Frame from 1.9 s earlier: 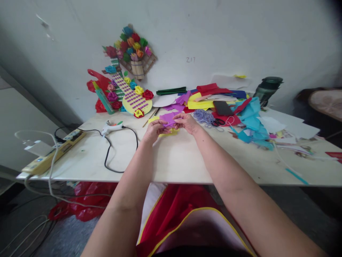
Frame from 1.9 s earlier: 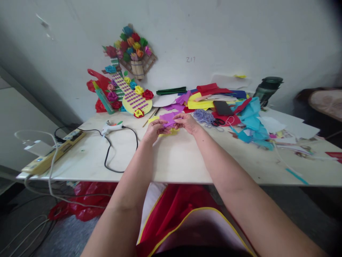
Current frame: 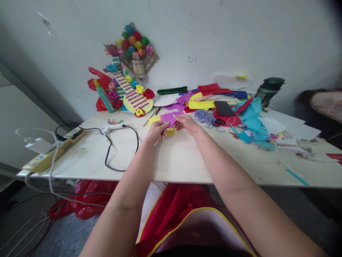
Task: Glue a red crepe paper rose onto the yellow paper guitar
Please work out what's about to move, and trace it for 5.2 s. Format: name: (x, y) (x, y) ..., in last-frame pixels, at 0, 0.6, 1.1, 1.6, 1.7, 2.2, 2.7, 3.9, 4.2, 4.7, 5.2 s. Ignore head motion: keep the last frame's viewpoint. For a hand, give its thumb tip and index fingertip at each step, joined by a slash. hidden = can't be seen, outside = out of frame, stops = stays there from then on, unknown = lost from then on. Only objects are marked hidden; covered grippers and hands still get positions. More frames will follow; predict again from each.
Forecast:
right hand: (172, 116)/(174, 122) (172, 118)/(176, 121) (170, 121)/(174, 124) (171, 119)/(174, 124) (170, 121)/(174, 124) (169, 122)/(174, 125) (171, 119)/(176, 123) (174, 117)/(179, 121) (169, 122)/(176, 125) stops

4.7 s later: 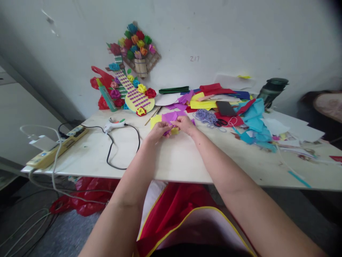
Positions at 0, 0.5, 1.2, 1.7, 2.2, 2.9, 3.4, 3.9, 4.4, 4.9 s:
right hand: (170, 122)/(176, 125) (170, 123)/(174, 126) (169, 122)/(176, 127) (170, 121)/(176, 127) (171, 117)/(177, 125) (176, 113)/(176, 122) (177, 114)/(176, 119) (177, 113)/(175, 118) (175, 124)/(172, 115) (176, 122)/(175, 124)

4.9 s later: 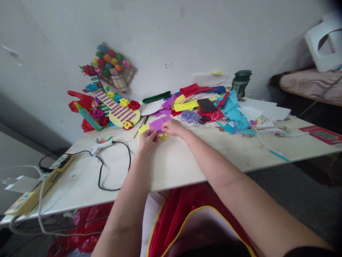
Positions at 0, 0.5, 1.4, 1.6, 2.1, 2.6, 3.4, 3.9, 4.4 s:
purple crepe paper petal piece: (160, 131) (160, 131) (180, 127) (180, 127) (172, 126) (174, 127) (181, 127) stops
left hand: (159, 130)/(157, 133) (154, 128)/(153, 131) (152, 126)/(152, 130) (152, 126)/(152, 130) (150, 126)/(151, 130) (150, 127)/(151, 131) (153, 128)/(154, 132) stops

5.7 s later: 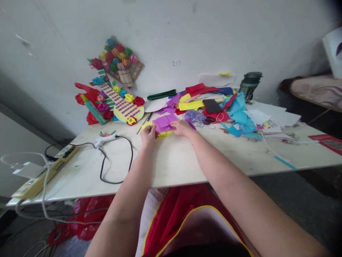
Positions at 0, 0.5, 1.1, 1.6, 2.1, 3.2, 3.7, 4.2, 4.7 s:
purple crepe paper square: (165, 123) (166, 119) (164, 122) (165, 124) (166, 124) (165, 137) (168, 138) stops
left hand: (157, 125)/(156, 130) (162, 127)/(162, 129) (166, 131)/(155, 116) (168, 132)/(160, 119) (169, 133)/(159, 118) unknown
right hand: (173, 130)/(168, 126) (174, 124)/(169, 112) (174, 119)/(167, 114) (170, 117)/(168, 115) (170, 114)/(169, 112) (169, 127)/(164, 122) (167, 122)/(168, 123) (167, 129)/(169, 127) (167, 128)/(169, 127)

